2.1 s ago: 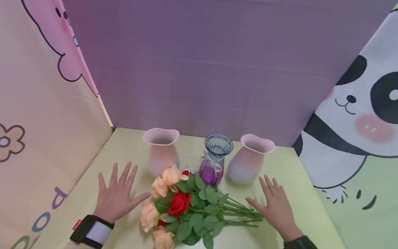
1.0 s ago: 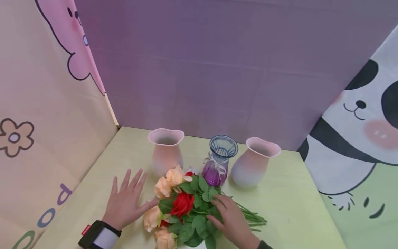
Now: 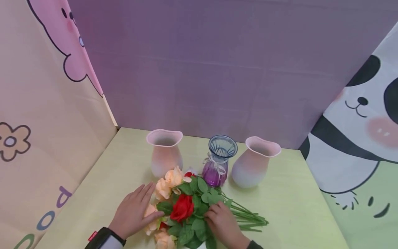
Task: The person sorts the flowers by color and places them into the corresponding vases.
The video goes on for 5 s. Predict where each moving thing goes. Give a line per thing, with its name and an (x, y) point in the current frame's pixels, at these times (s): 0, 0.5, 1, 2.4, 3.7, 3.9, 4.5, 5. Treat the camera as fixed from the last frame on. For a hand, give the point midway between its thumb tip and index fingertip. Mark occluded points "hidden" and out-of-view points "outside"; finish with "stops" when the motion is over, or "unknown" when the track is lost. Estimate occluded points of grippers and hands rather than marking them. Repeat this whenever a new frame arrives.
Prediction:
red rose: (183, 208) (185, 200) (195, 177) (323, 95) (284, 115) (280, 119) (276, 130) (277, 130)
left hand: (160, 198) (165, 191) (175, 184) (200, 166) (210, 179) (210, 182) (209, 184) (209, 185)
right hand: (205, 216) (208, 209) (217, 190) (302, 119) (281, 136) (278, 139) (270, 150) (270, 149)

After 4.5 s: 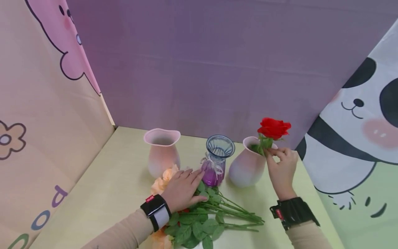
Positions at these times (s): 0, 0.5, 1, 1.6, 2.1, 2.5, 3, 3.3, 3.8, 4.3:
left hand: (207, 184) (206, 185) (197, 182) (180, 181) (173, 183) (168, 186) (164, 190) (161, 191) stops
right hand: (268, 150) (267, 149) (265, 149) (240, 162) (221, 179) (209, 194) (198, 211) (195, 217) stops

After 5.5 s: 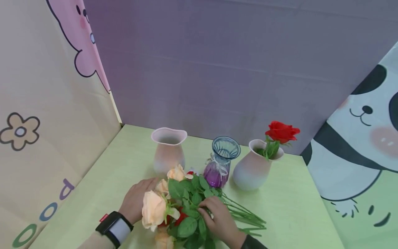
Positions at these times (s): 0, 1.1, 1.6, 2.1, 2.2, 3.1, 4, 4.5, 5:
peach rose: (155, 210) (245, 124) (304, 110) (347, 93) (361, 89) (317, 95) (253, 133) (241, 144) (241, 150)
left hand: (160, 185) (176, 176) (180, 168) (189, 166) (190, 166) (199, 172) (195, 176) (193, 177) (185, 176)
right hand: (198, 209) (237, 160) (256, 142) (273, 131) (278, 126) (261, 132) (232, 155) (233, 157) (223, 170)

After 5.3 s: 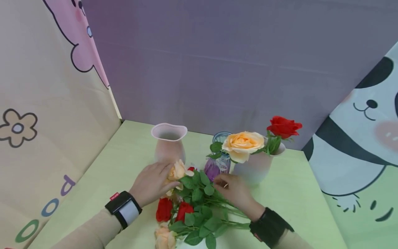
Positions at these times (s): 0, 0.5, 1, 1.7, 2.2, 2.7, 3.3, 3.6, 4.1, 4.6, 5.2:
peach rose: (165, 239) (165, 239) (165, 239) (165, 239) (166, 239) (164, 239) (163, 232) (162, 223) (161, 211) (172, 179) (191, 161)
left hand: (177, 173) (170, 179) (169, 185) (169, 186) (169, 187) (169, 187) (169, 188) (169, 188) (169, 185) (174, 184) (176, 180)
right hand: (214, 185) (204, 207) (198, 225) (199, 233) (198, 233) (198, 233) (196, 227) (196, 221) (195, 211) (203, 192) (217, 178)

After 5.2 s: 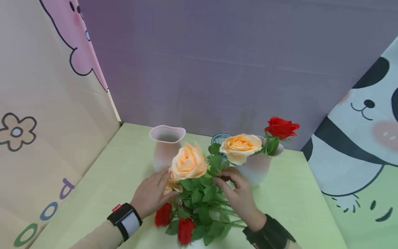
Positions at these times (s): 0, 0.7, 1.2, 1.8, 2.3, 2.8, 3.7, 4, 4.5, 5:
peach rose: (189, 163) (226, 150) (280, 128) (364, 115) (286, 121) (251, 133) (250, 140) (248, 142) (246, 144) (246, 144)
left hand: (175, 182) (177, 177) (182, 170) (188, 170) (186, 176) (188, 180) (186, 180) (182, 180) (176, 181) (171, 189)
right hand: (216, 180) (240, 162) (261, 142) (303, 128) (263, 140) (242, 148) (240, 149) (239, 153) (227, 170) (210, 196)

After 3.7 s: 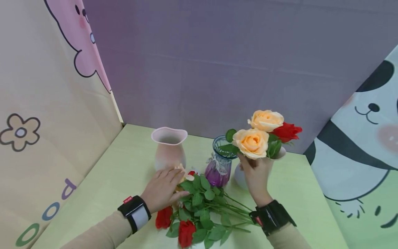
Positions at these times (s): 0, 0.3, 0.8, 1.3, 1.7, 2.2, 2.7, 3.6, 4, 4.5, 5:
red rose: (186, 233) (186, 233) (186, 233) (186, 233) (186, 233) (186, 233) (187, 233) (182, 225) (188, 207) (219, 172) (254, 157)
left hand: (188, 183) (184, 182) (177, 183) (172, 191) (171, 195) (171, 197) (171, 197) (172, 195) (174, 192) (175, 188) (180, 183)
right hand: (241, 151) (241, 155) (228, 172) (211, 199) (204, 220) (204, 229) (208, 234) (200, 225) (204, 212) (223, 185) (246, 168)

